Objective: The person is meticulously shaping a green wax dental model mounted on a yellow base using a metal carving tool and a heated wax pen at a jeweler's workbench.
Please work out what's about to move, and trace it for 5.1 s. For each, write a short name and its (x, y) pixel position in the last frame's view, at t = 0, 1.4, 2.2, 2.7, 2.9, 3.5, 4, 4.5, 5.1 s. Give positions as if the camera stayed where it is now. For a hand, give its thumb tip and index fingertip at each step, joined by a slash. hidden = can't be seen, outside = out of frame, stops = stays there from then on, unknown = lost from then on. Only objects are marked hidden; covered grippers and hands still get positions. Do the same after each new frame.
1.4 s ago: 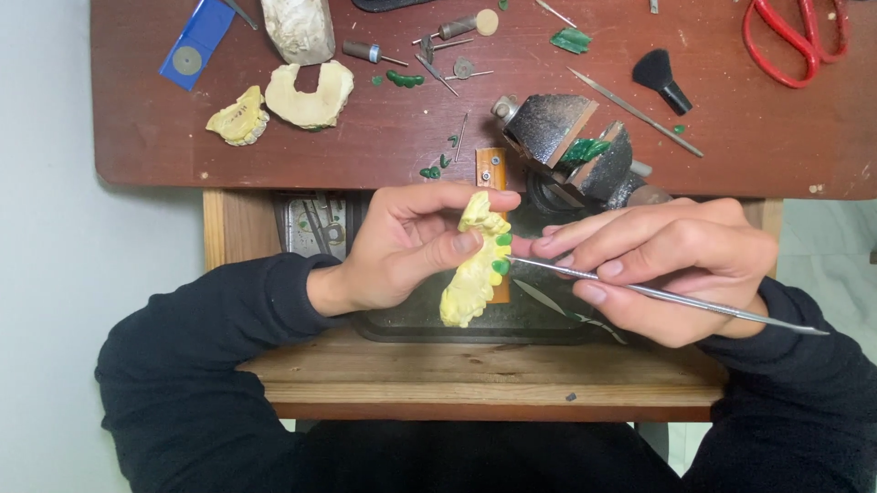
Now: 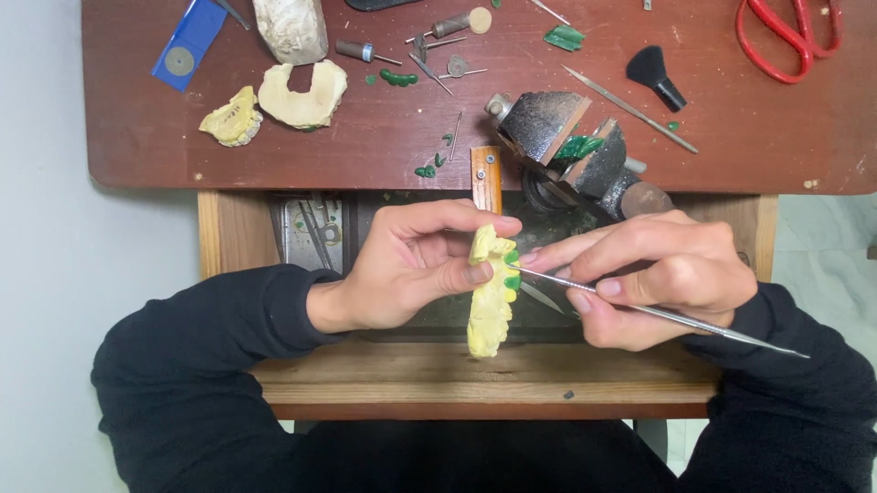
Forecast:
yellow dental arch cast with green wax: (492, 290) (488, 280) (491, 290) (495, 299) (496, 297) (481, 300) (472, 236) (403, 124) (396, 116)
double-ended metal carving tool: (658, 312) (544, 288) (588, 308) (631, 280) (632, 283) (679, 225) (680, 224) (706, 195) (671, 217)
small green wax tooth cap: (511, 257) (506, 242) (513, 250) (524, 266) (525, 265) (598, 273) (590, 268) (609, 246) (562, 253)
left hand: (488, 274)/(510, 226) (483, 259)/(501, 223) (483, 271)/(510, 228) (497, 287)/(513, 254) (500, 285)/(507, 261) (487, 276)/(491, 270) (474, 210)/(475, 186) (400, 111)/(396, 103) (525, 258)/(524, 215)
right hand: (566, 286)/(622, 296) (554, 303)/(570, 316) (578, 307)/(591, 304) (520, 281)/(614, 288) (521, 282)/(613, 293) (608, 277)/(663, 233) (604, 275)/(661, 231) (616, 258)/(698, 212) (578, 252)/(647, 215)

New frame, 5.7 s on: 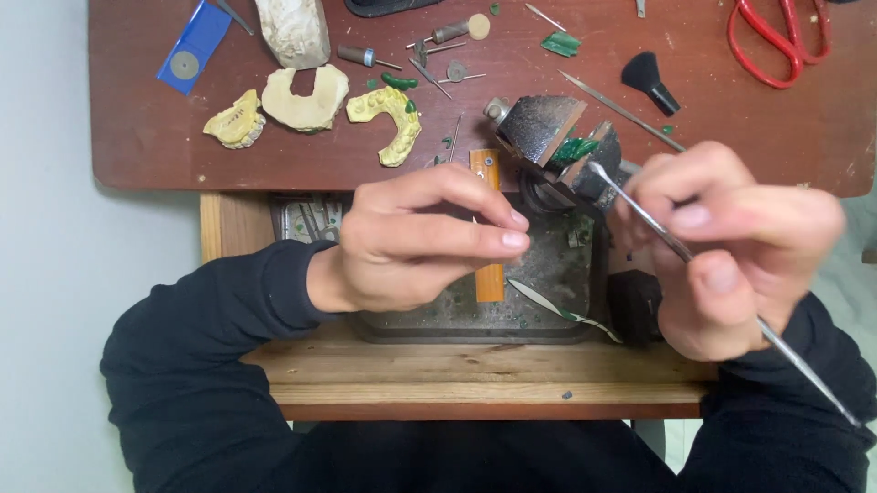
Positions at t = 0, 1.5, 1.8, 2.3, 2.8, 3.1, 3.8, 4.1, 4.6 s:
double-ended metal carving tool: (729, 299) (681, 371) (656, 373) (654, 370) (629, 370) (616, 367) (613, 369) (651, 367) (678, 331)
left hand: (509, 250)/(519, 240) (499, 287)/(500, 271) (503, 290)/(500, 271) (504, 290)/(495, 272) (483, 278)/(501, 268) (480, 284)/(492, 270) (481, 280)/(497, 266) (480, 285)/(491, 275) (491, 282)/(499, 274)
right hand: (710, 259)/(682, 223) (567, 320)/(609, 335) (561, 329)/(592, 335) (561, 335)/(591, 335) (547, 331)/(579, 333) (553, 350)/(581, 340) (553, 345)/(577, 340) (564, 327)/(586, 324) (558, 291)/(614, 310)

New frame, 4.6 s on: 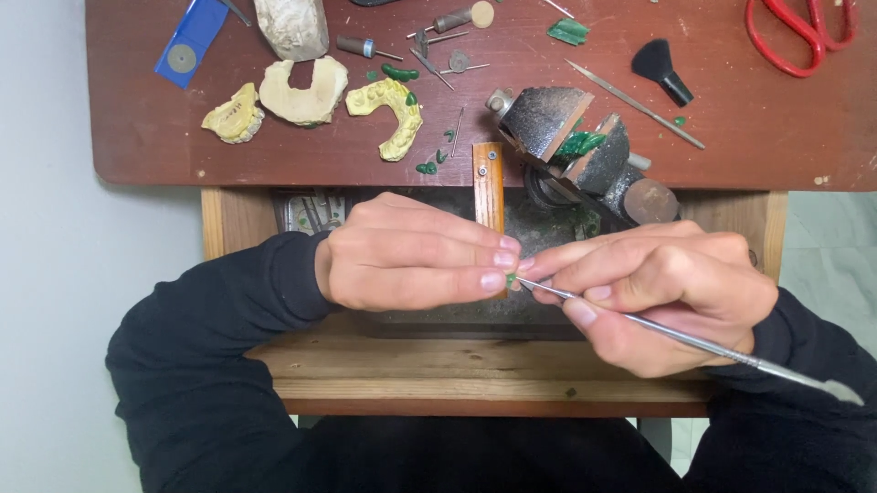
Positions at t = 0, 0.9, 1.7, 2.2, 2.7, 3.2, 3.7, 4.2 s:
double-ended metal carving tool: (685, 338) (680, 352) (692, 339) (692, 318) (692, 326) (693, 332) (673, 352) (692, 296)
right hand: (560, 293)/(618, 314) (566, 299)/(616, 320) (562, 291)/(612, 311) (576, 297)/(613, 301) (573, 298)/(616, 306) (574, 293)/(613, 304) (562, 301)/(598, 313) (601, 288)/(629, 289)

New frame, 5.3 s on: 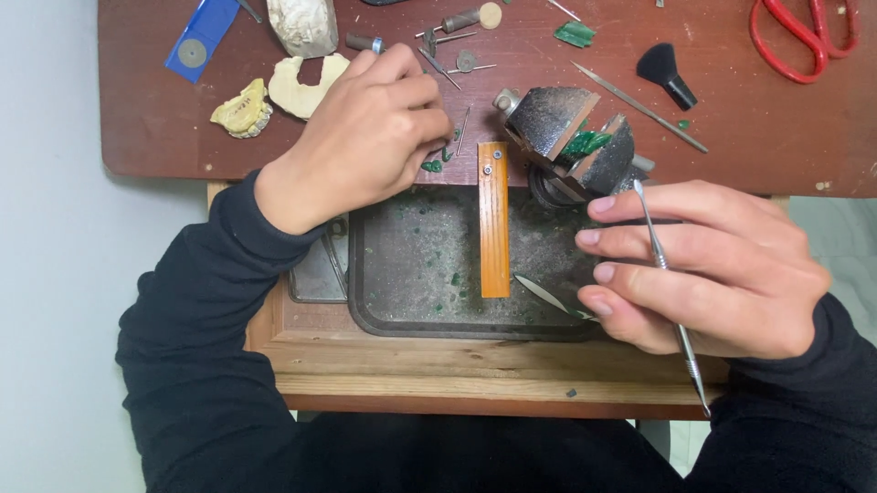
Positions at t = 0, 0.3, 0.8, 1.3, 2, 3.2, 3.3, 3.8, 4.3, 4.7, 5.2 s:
yellow dental arch cast with green wax: (405, 108) (405, 108) (412, 115) (498, 141) (560, 282) (538, 254) (509, 265) (475, 268) (472, 278) stops
double-ended metal carving tool: (671, 299) (694, 298) (863, 307) (789, 222) (697, 298) (674, 311) (645, 319) (651, 324) (645, 325) (636, 333) (631, 325)
left hand: (429, 129)/(429, 134) (438, 139)/(434, 131) (420, 166)/(400, 77) (489, 184)/(486, 92) (516, 324)/(528, 253) (500, 309)/(555, 206) (524, 338)/(543, 198) (517, 306)/(502, 241) (510, 299)/(504, 257) (511, 294)/(506, 255) (510, 289)/(502, 249)
right hand: (588, 289)/(601, 271) (615, 289)/(621, 269) outside/(838, 189) (677, 235)/(729, 223) (568, 274)/(670, 302) (537, 328)/(637, 318) (540, 339)/(629, 330) (554, 313)/(583, 303) (544, 324)/(574, 311) (536, 312)/(577, 319) (538, 307)/(571, 311)

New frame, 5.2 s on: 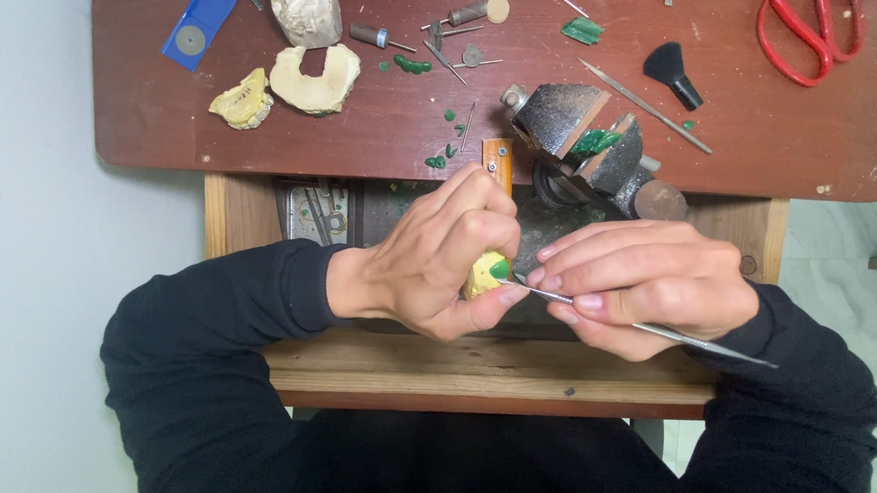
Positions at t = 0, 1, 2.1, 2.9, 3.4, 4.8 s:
yellow dental arch cast with green wax: (485, 274) (491, 273) (497, 265) (497, 262) (502, 225) (518, 245)
double-ended metal carving tool: (639, 326) (553, 302) (546, 290) (548, 290) (724, 297) (696, 291)
left hand: (517, 288)/(509, 247) (518, 289)/(513, 244) (526, 278)/(514, 246) (529, 278)/(517, 236) (501, 255)/(541, 195) (504, 228)/(534, 174)
right hand: (544, 306)/(578, 311) (565, 331)/(562, 328) (563, 317)/(570, 318) (558, 301)/(571, 313) (702, 270)/(653, 231) (621, 280)/(650, 262)

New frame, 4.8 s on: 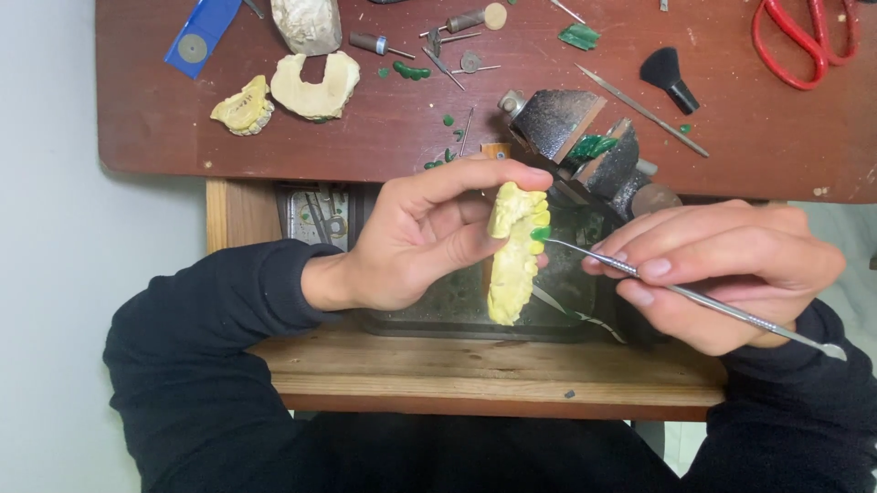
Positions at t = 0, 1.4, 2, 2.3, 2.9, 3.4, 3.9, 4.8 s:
yellow dental arch cast with green wax: (517, 251) (509, 272) (509, 266) (508, 264) (507, 254) (514, 251) (530, 252) (527, 248)
double-ended metal carving tool: (693, 296) (692, 298) (701, 279) (694, 278) (687, 262) (694, 264) (638, 320) (573, 268)
left hand: (503, 234)/(533, 180) (501, 253)/(540, 213) (501, 245)/(550, 210) (503, 240)/(552, 212) (503, 230)/(550, 203) (505, 229)/(552, 194) (507, 252)/(516, 194) (505, 251)/(500, 203)
right hand: (620, 284)/(648, 267) (608, 286)/(639, 280) (607, 278)/(625, 272) (604, 279)/(622, 276) (603, 268)/(627, 262) (612, 268)/(640, 260) (598, 299)/(601, 294) (594, 299)/(582, 294)

